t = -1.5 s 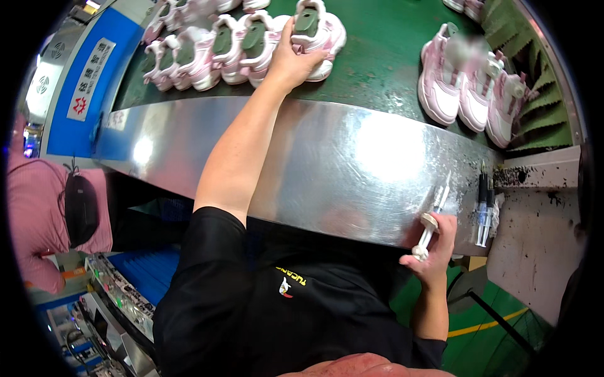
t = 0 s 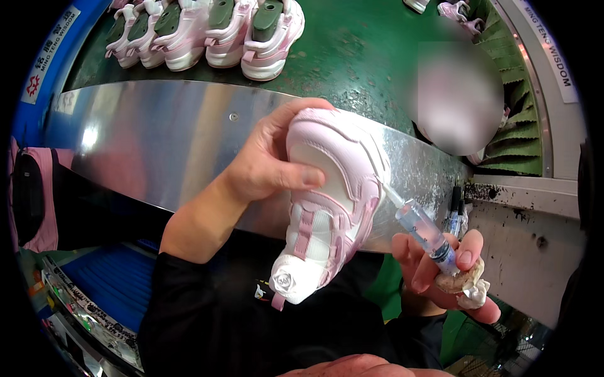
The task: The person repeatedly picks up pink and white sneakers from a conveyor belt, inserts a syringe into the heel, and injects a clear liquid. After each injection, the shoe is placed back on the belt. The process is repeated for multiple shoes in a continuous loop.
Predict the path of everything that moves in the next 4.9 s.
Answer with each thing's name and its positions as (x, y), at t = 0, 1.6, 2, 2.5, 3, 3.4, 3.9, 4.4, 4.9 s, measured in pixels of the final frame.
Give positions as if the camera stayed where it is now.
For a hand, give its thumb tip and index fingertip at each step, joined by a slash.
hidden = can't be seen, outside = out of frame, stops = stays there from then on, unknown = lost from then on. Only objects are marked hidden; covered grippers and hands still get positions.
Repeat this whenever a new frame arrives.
pink and white sneaker: (328, 203) (319, 192) (314, 186) (311, 190) (302, 193) (298, 198) stops
clear syringe with taped plunger: (430, 239) (412, 230) (399, 242) (388, 263) (385, 268) (383, 275) (385, 274) (382, 276) (379, 273)
left hand: (318, 181)/(331, 106) (300, 158)/(309, 91) (287, 130)/(306, 94) (272, 109)/(307, 99) (268, 103)/(294, 101) (271, 102)/(297, 97) (273, 107)/(299, 96) (271, 111)/(298, 94) (271, 123)/(294, 101)
right hand: (497, 317)/(464, 266) (472, 310)/(434, 252) (450, 312)/(420, 260) (439, 325)/(404, 277) (428, 332)/(402, 287) (426, 335)/(402, 293) (435, 323)/(400, 286) (431, 325)/(398, 287) (419, 328)/(391, 286)

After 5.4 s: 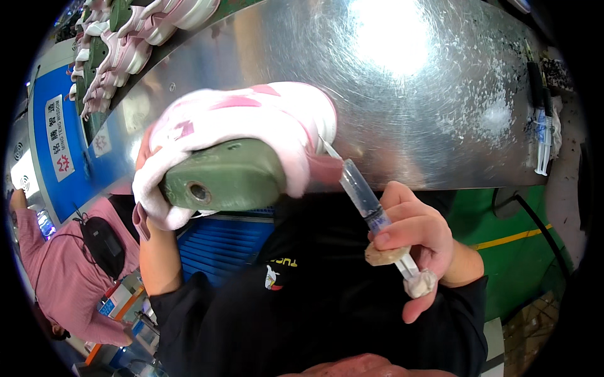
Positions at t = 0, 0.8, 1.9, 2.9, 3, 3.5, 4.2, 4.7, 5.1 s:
pink and white sneaker: (236, 151) (250, 166) (303, 161) (297, 130) (294, 129) (232, 148) hidden hidden hidden
pink and white sneaker: (191, 12) (191, 12) (191, 12) (191, 12) (191, 12) (191, 12) (191, 12) outside (209, 82)
clear syringe with taped plunger: (372, 212) (343, 237) (430, 332) (426, 288) (423, 282) (495, 179) (483, 121) (486, 139) (490, 178)
left hand: (156, 178)/(180, 125) (261, 254)/(288, 198) (361, 238)/(392, 213) (394, 193)/(443, 171) (387, 192)/(442, 166) (257, 236)/(286, 176) outside outside (229, 145)/(159, 93)
right hand: (404, 324)/(374, 239) (365, 356)/(334, 272) outside (363, 334)/(384, 313) (366, 327)/(385, 308) (423, 247)/(487, 186) (425, 182)/(477, 122) (430, 218)/(481, 140) (447, 248)/(489, 171)

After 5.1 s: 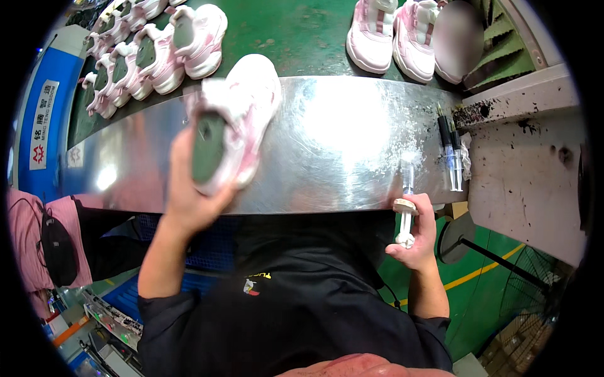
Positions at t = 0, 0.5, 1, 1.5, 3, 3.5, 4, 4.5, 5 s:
pink and white sneaker: (234, 123) (259, 139) (186, 156) (190, 159) (200, 141) (231, 156) (231, 164) (234, 166) (233, 158)
clear syringe with taped plunger: (407, 198) (407, 204) (361, 163) (311, 161) (328, 182) (338, 219) (340, 231) (342, 234) (335, 234)
left hand: (228, 170)/(198, 118) (262, 80)/(245, 75) (220, 141)/(233, 81) (228, 167)/(235, 94) (200, 129)/(222, 87) (189, 112)/(203, 110) (189, 93)/(204, 95) (185, 92)/(204, 92) (192, 90)/(214, 91)
right hand: (382, 251)/(406, 196) (401, 274)/(416, 199) (491, 286)/(390, 180) (466, 271)/(320, 170) (429, 277)/(339, 196) (426, 292)/(346, 233) (416, 294)/(348, 244) (416, 291)/(351, 245) (398, 303)/(342, 250)

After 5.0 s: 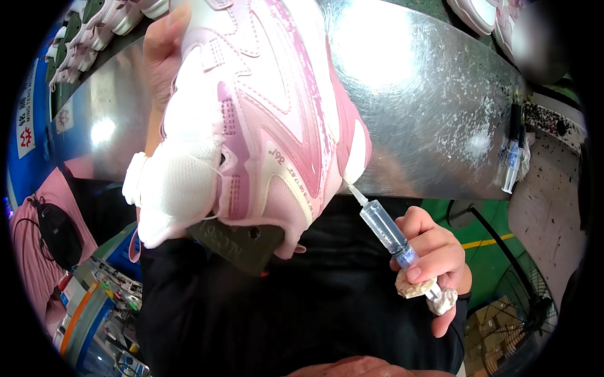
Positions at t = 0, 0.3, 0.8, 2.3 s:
pink and white sneaker: (253, 132) (242, 130) (214, 144) (274, 157)
clear syringe with taped plunger: (394, 241) (389, 233) (362, 202) (407, 307)
left hand: (171, 12)/(213, 7) (154, 39)/(196, 34) (174, 182)/(147, 133) (309, 247)/(343, 220)
right hand: (443, 336)/(405, 274) (434, 324)/(399, 261) (388, 308)/(372, 230) outside/(398, 344)

